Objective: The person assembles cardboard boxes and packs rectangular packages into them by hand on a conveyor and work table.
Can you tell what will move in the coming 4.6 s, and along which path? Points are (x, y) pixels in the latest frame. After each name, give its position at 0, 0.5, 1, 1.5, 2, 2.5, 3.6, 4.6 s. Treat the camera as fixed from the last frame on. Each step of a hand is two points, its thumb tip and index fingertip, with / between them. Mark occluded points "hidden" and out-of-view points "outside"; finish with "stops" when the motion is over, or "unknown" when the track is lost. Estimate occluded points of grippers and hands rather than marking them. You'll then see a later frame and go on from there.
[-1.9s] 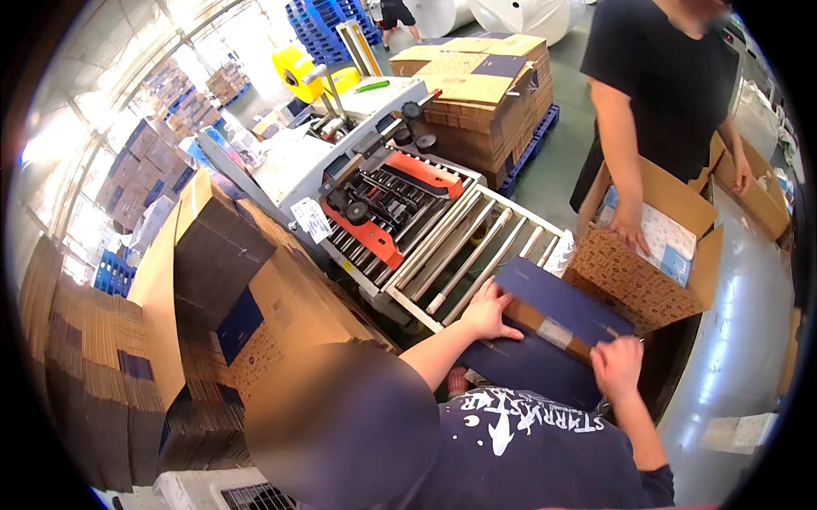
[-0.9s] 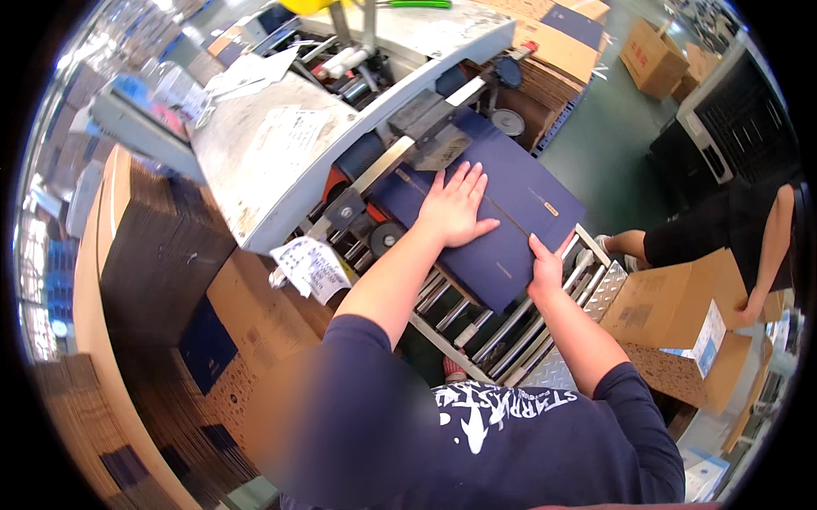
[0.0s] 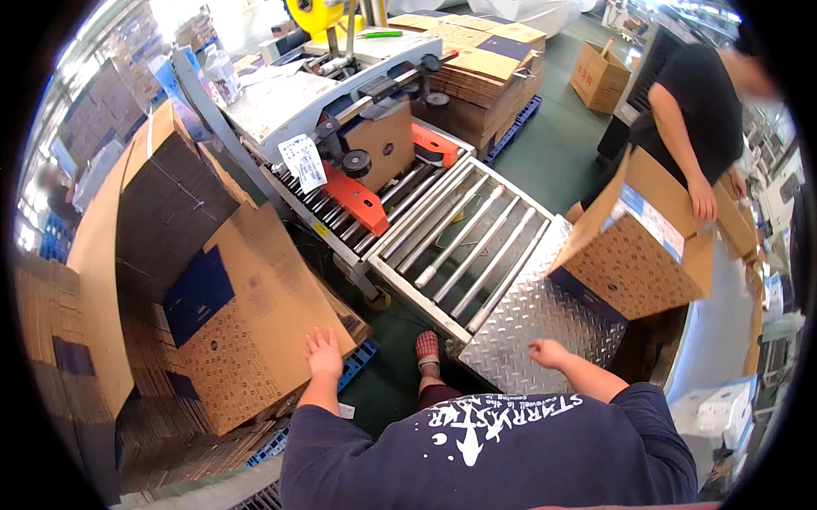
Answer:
navy and brown cardboard box: (249, 312) outside (693, 432) (699, 346) (695, 333) (657, 350) (690, 348) (606, 344)
blue and white tissue pack: hidden (727, 391) (727, 391) (727, 391) (727, 391) (727, 391) (721, 384) (722, 430)
left hand: (332, 351)/(329, 329) (554, 455)/(579, 431) (640, 464)/(666, 443) (592, 239)/(614, 191) (568, 375)/(594, 358) (566, 300)/(565, 271) (617, 405)/(638, 373) (490, 318)/(483, 271)
right hand: (529, 356)/(528, 347) (598, 346)/(591, 330) (639, 406)/(638, 352) (690, 379)/(693, 350) (666, 360)/(658, 336) (648, 376)/(670, 341) (713, 343)/(720, 344) (659, 382)/(657, 367)

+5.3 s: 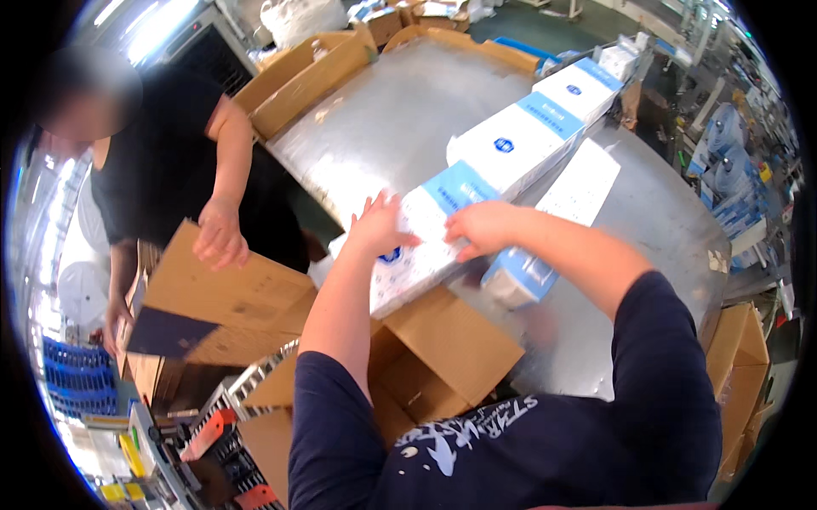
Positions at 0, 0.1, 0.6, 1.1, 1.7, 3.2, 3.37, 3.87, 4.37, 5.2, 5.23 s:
navy and brown cardboard box: (402, 376) (402, 376) (402, 376) (402, 376) (402, 376) (350, 466) (373, 455) (521, 309) stops
blue and white tissue pack: (558, 219) (558, 219) (601, 231) (637, 282) (636, 249) (440, 420) stops
blue and white tissue pack: (419, 238) (421, 236) (452, 259) (605, 242) (609, 237) (408, 397) stops
blue and white tissue pack: (513, 143) (513, 143) (513, 143) (519, 149) (552, 211) (352, 399) (366, 385) (394, 371) hidden hidden hidden
blue and white tissue pack: (577, 89) (577, 89) (577, 89) (577, 89) (577, 89) (577, 89) (577, 89) (512, 156) (580, 183) (665, 258) (665, 258)
blue and white tissue pack: hidden hidden hidden hidden (630, 163) (630, 163) (630, 163) (630, 163) (625, 161) (712, 264) (712, 264)
blue and white tissue pack: hidden hidden hidden hidden hidden (614, 89) (614, 89) (614, 89) (614, 89) (611, 121) (610, 122)
left hand: (411, 237)/(391, 198) (404, 242)/(377, 213) (450, 275)/(455, 212) (539, 167)/(518, 141) (514, 222)/(504, 188) (348, 446)/(302, 404) (356, 433)/(328, 402) (422, 377)/(422, 345) (545, 219)/(502, 196) (560, 109)/(580, 68) (563, 109)/(581, 68)
right hand: (471, 268)/(444, 241) (511, 270)/(474, 224) (586, 224)/(595, 170) (657, 257)/(678, 221) (670, 202)/(652, 206) (454, 496)/(445, 489) (473, 474)/(465, 466) (542, 206)/(554, 201) (639, 166)/(643, 125) (717, 358)/(715, 348) (718, 356)/(716, 347)

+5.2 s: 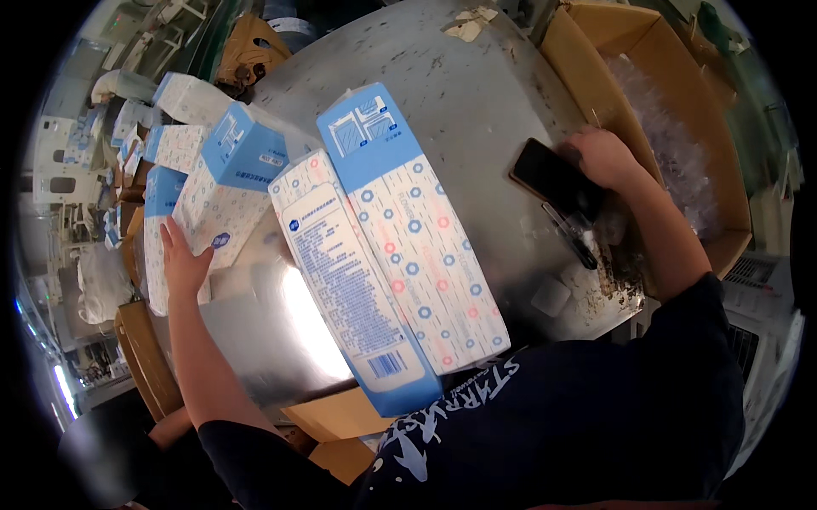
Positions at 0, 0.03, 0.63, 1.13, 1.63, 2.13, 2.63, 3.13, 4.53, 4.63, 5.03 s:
navy and brown cardboard box: (338, 433) (338, 433) (338, 433) (338, 433) (338, 433) (338, 433) (338, 433) (338, 433) (418, 484) (419, 473) (422, 473)
blue and white tissue pack: (347, 280) (347, 280) (347, 280) (347, 280) (347, 280) (347, 280) (348, 304) (409, 476) (403, 481) (403, 481) hidden
blue and white tissue pack: (415, 229) (415, 229) (415, 229) (415, 229) (415, 229) (463, 188) (400, 241) (443, 470) hidden hidden hidden
blue and white tissue pack: (227, 185) (228, 186) (300, 314) (324, 309) (340, 304) (342, 292) (287, 347) (364, 476) hidden hidden hidden
small clear plastic packet: hidden hidden (385, 301) (387, 435) (399, 416) hidden hidden hidden hidden hidden hidden
left hand: (204, 251)/(164, 215) (204, 249)/(165, 212) (325, 386)/(285, 355) (386, 431)/(384, 428) (393, 414)/(399, 417) (321, 384)/(305, 363) (344, 396)/(294, 363) (365, 508)/(355, 501) (457, 466)/(418, 466) (441, 456)/(406, 470) (419, 470)/(403, 473)
right hand: (585, 160)/(572, 151) (584, 159)/(572, 150) (381, 282)/(367, 277) (320, 325)/(288, 296) (345, 334)/(309, 311) (436, 132)/(427, 145) (386, 197)/(373, 205) (482, 417)/(456, 421) (407, 437)/(394, 429) (358, 461)/(341, 461) (391, 404)/(372, 393)

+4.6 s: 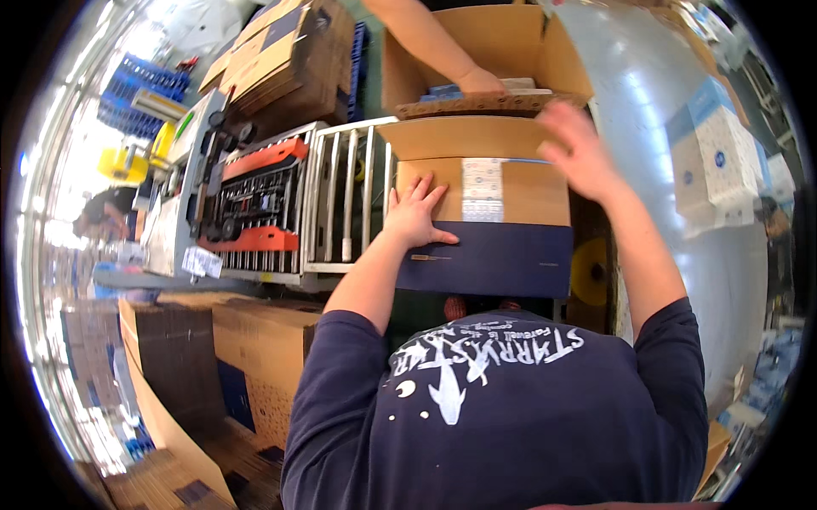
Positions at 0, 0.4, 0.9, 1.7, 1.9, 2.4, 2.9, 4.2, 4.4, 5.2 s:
navy and brown cardboard box: (479, 217) (475, 221) (279, 170) (215, 212) (215, 212) (215, 212) (215, 212) hidden hidden hidden
navy and brown cardboard box: hidden (257, 368) (257, 368) (257, 368) (257, 368) (269, 370) (322, 328) (413, 191) (421, 187) (512, 184)
left hand: (449, 241)/(436, 189) (426, 204)/(409, 179) (303, 179)/(284, 159) (302, 303)/(276, 291) (324, 332)/(289, 323) (311, 356)/(296, 335) (439, 375)/(440, 361) (353, 270)/(385, 225) (331, 296)/(393, 246) (402, 245)/(406, 241)
right hand: (544, 158)/(541, 135) (549, 214)/(565, 201) (335, 160)/(357, 146) (311, 185)/(319, 190) (449, 271)/(449, 268) (438, 245)/(438, 236) (394, 288)/(379, 276) (466, 233)/(464, 188) (500, 189)/(478, 164) (616, 157)/(618, 152)

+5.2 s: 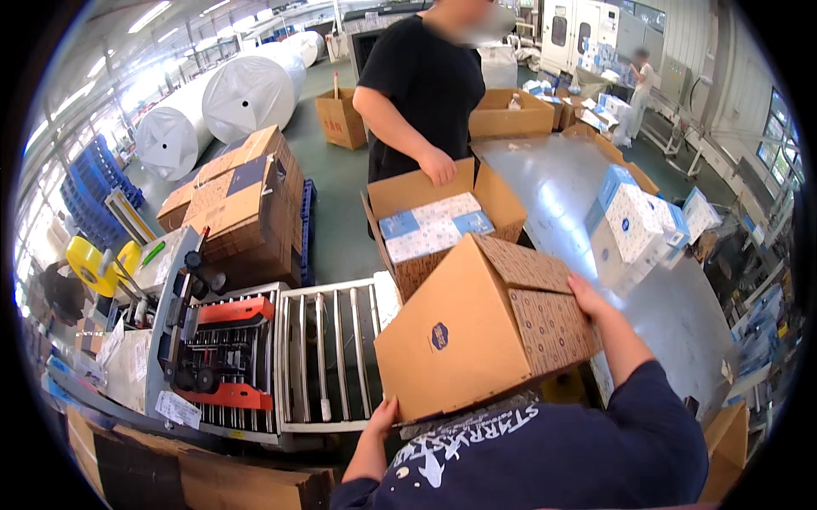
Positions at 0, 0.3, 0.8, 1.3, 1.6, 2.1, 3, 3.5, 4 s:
navy and brown cardboard box: (485, 325) (386, 342) (427, 347) (400, 355) (480, 347) (455, 357) (448, 345) stops
blue and white tissue pack: (625, 214) (625, 214) (625, 214) (625, 214) (625, 214) (625, 214) (648, 182) (643, 202) (640, 214)
blue and white tissue pack: (664, 219) (664, 219) (664, 219) (664, 219) (664, 219) (668, 207) (646, 234) (622, 247) (622, 247)
blue and white tissue pack: hidden (698, 232) (698, 232) (698, 232) (698, 232) (698, 232) (698, 232) (693, 242) (661, 252)
left hand: (391, 394)/(391, 391) (289, 375)/(288, 344) (352, 361)/(349, 336) (301, 349)/(296, 342) (429, 371)/(394, 342) (420, 380)/(383, 342) (619, 223)/(599, 209) (584, 245)/(571, 225) (596, 240)/(588, 234)
right hand: (567, 280)/(566, 275) (532, 291)/(505, 296) (523, 343)/(536, 310) (488, 356)/(485, 327) (604, 269)/(605, 253) (658, 247)/(661, 246) (657, 270)/(655, 266) (688, 261)/(689, 243) (647, 238)/(655, 218)

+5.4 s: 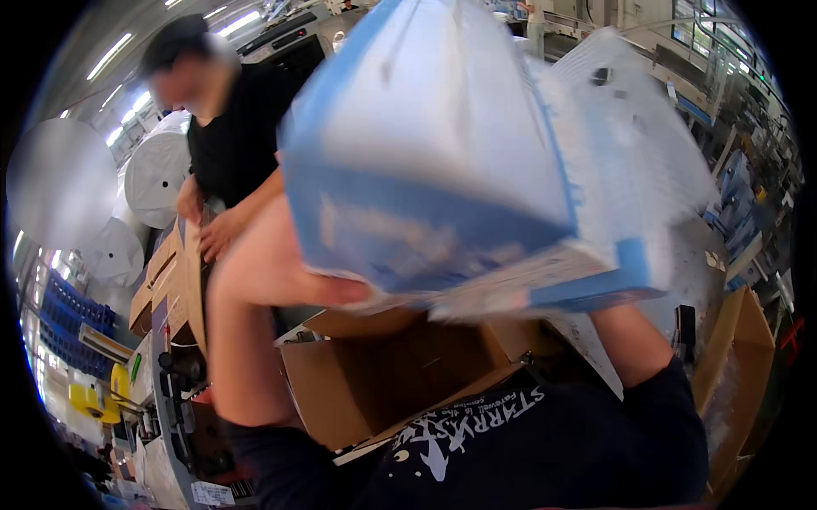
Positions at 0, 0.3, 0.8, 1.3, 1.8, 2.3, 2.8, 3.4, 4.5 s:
blue and white tissue pack: (428, 166) (394, 359) (388, 361) (422, 344) (416, 336) (416, 336) (416, 336) (416, 336) hidden
blue and white tissue pack: (581, 217) (437, 362) (437, 362) (437, 362) (437, 362) (437, 362) (437, 362) (437, 362) hidden
blue and white tissue pack: (645, 159) (552, 292) (456, 383) (456, 383) (456, 383) (456, 383) (456, 383) (456, 383) hidden
blue and white tissue pack: (581, 106) (581, 106) (581, 106) (581, 106) (581, 106) (581, 106) (539, 152) (572, 187) (519, 198)
blue and white tissue pack: (620, 143) (620, 143) (620, 143) (620, 143) (620, 143) (620, 143) (620, 143) (616, 159) (556, 160)
small clear plastic packet: hidden hidden hidden (663, 327) (569, 279) (419, 348) (415, 361) hidden hidden
left hand: (369, 301)/(381, 222) (387, 351)/(385, 334) (406, 403)/(393, 361) (495, 367)/(482, 338) (558, 283)/(564, 263) (424, 355)/(423, 352) (420, 363)/(416, 361) (420, 352)/(401, 337) (542, 190)/(523, 183)
right hand: (550, 267)/(525, 253) (539, 331)/(524, 315) (674, 331)/(682, 323) (670, 329)/(671, 325) (567, 284)/(558, 281) (578, 230)/(576, 226) (574, 178)/(575, 176) (636, 173)/(641, 151) (586, 162)/(591, 158)

